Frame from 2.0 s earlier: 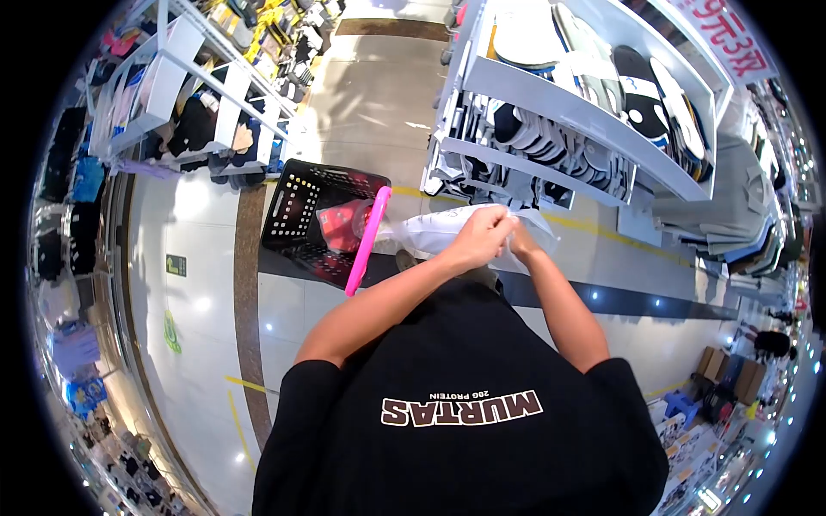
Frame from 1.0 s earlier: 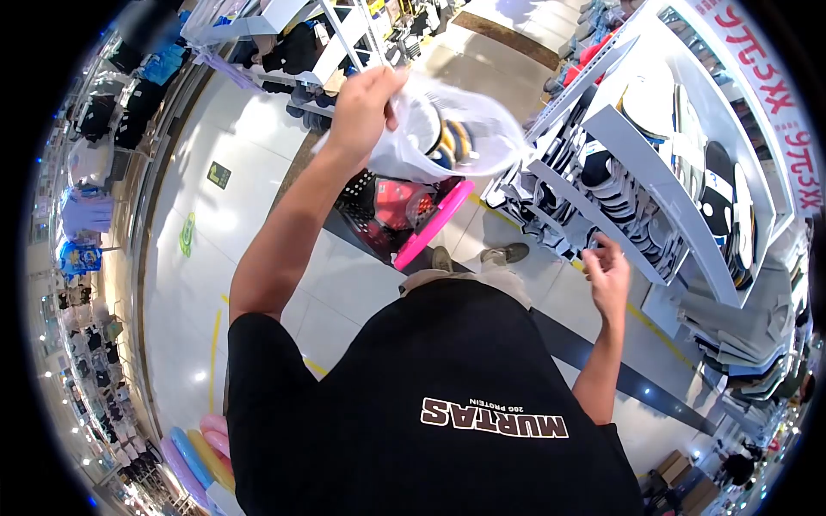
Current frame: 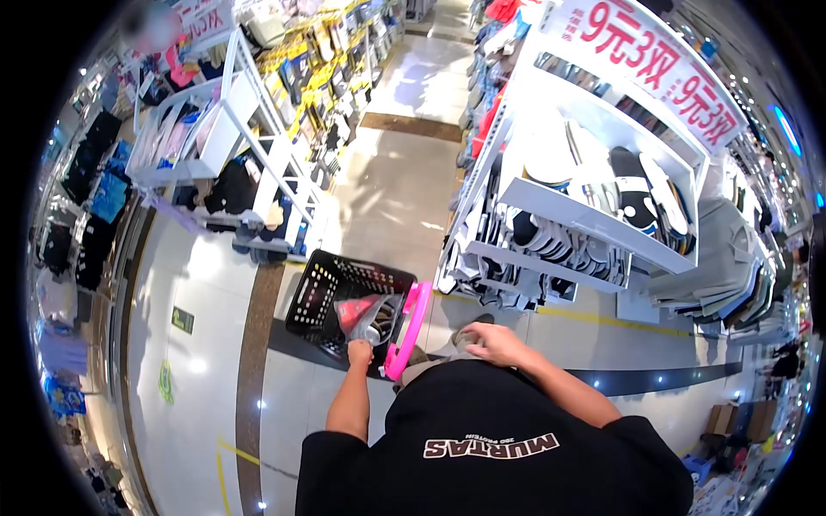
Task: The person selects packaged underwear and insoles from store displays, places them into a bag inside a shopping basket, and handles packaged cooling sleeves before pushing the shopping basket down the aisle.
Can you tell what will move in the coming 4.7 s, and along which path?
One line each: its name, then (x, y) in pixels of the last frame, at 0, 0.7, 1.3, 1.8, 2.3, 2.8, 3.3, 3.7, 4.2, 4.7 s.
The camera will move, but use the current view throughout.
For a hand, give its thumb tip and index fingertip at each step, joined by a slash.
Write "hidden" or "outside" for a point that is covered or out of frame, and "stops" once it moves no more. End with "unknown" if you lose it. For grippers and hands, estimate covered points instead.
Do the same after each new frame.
translucent white bag of insoles: (377, 321) (410, 352) stops
black shopping basket with pink handle: (351, 307) (351, 307) (378, 332) (415, 359) (416, 369) (380, 384) (320, 386) (262, 383) (219, 346) (193, 307)
left hand: (366, 342)/(370, 345) (468, 382)/(493, 385) outside outside outside (486, 422)/(458, 406) (395, 401)/(388, 400) (295, 416)/(291, 413) (222, 384)/(218, 387) (185, 344)/(179, 345)
right hand: (470, 349)/(466, 331) (397, 334)/(396, 324) (426, 365)/(439, 359) (479, 402)/(487, 398) (489, 394)/(496, 389) (440, 383)/(454, 375) (351, 391)/(366, 385) (263, 399)/(279, 394) (226, 370)/(226, 357) (187, 322)/(186, 316)

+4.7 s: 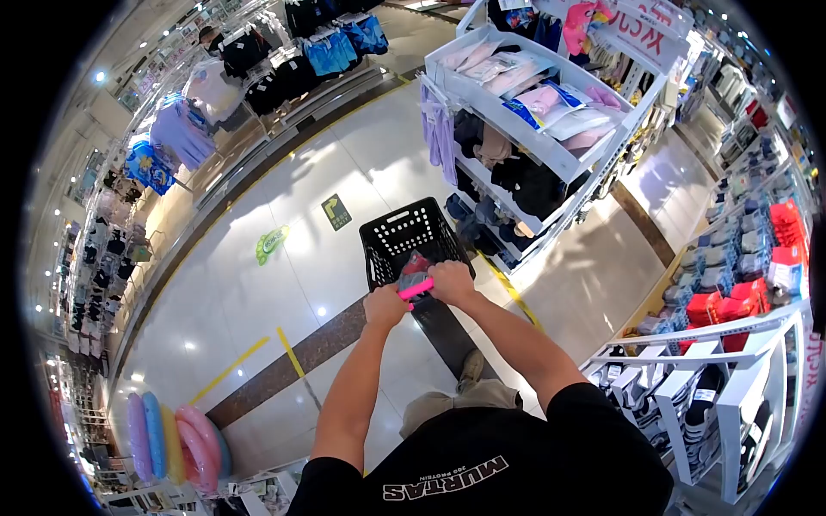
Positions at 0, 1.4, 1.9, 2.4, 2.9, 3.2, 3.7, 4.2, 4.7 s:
black shopping basket with pink handle: (412, 250) (355, 135) (382, 109) (398, 95) (403, 98) (405, 101) (405, 101) (402, 93) (406, 98)
clear packet of peach cooling sleeves: (516, 79) (516, 79) (516, 79) (507, 80) (540, 74) (546, 91) (547, 91) (514, 83) (519, 75)
left hand: (411, 304)/(398, 296) (341, 158)/(338, 157) (347, 127)/(343, 125) (358, 102)/(354, 101) (363, 97)/(359, 96) stops
right hand: (432, 285)/(436, 281) (361, 153)/(365, 149) (456, 51)/(468, 52) (477, 59)/(488, 64) (507, 56)/(513, 54) (521, 64)/(509, 55) (524, 65)/(514, 60) (508, 67)/(515, 70) (514, 53)/(496, 41)

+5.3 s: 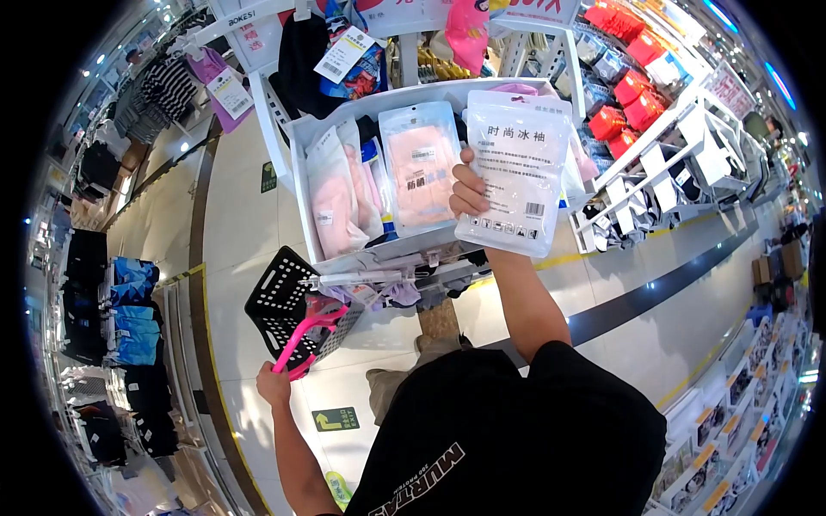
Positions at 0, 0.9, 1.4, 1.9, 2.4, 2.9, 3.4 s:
black shopping basket with pink handle: (299, 310) (260, 305) (220, 310) (204, 290) (205, 241) (208, 185) (208, 166)
clear packet of peach cooling sleeves: (514, 173) (422, 166) (422, 166) (422, 166) (422, 166) (422, 166) hidden
left hand: (282, 365)/(276, 371) (267, 350)/(262, 356) (243, 328)/(240, 333) (214, 322)/(212, 319) (201, 278)/(199, 276) (201, 220)/(201, 221) (203, 202)/(203, 202)
right hand: (510, 155)/(472, 156) (442, 161)/(450, 140) (230, 338)/(216, 315) (221, 314)/(223, 307) (204, 273)/(209, 272) (205, 216)/(208, 216) (208, 197)/(211, 197)

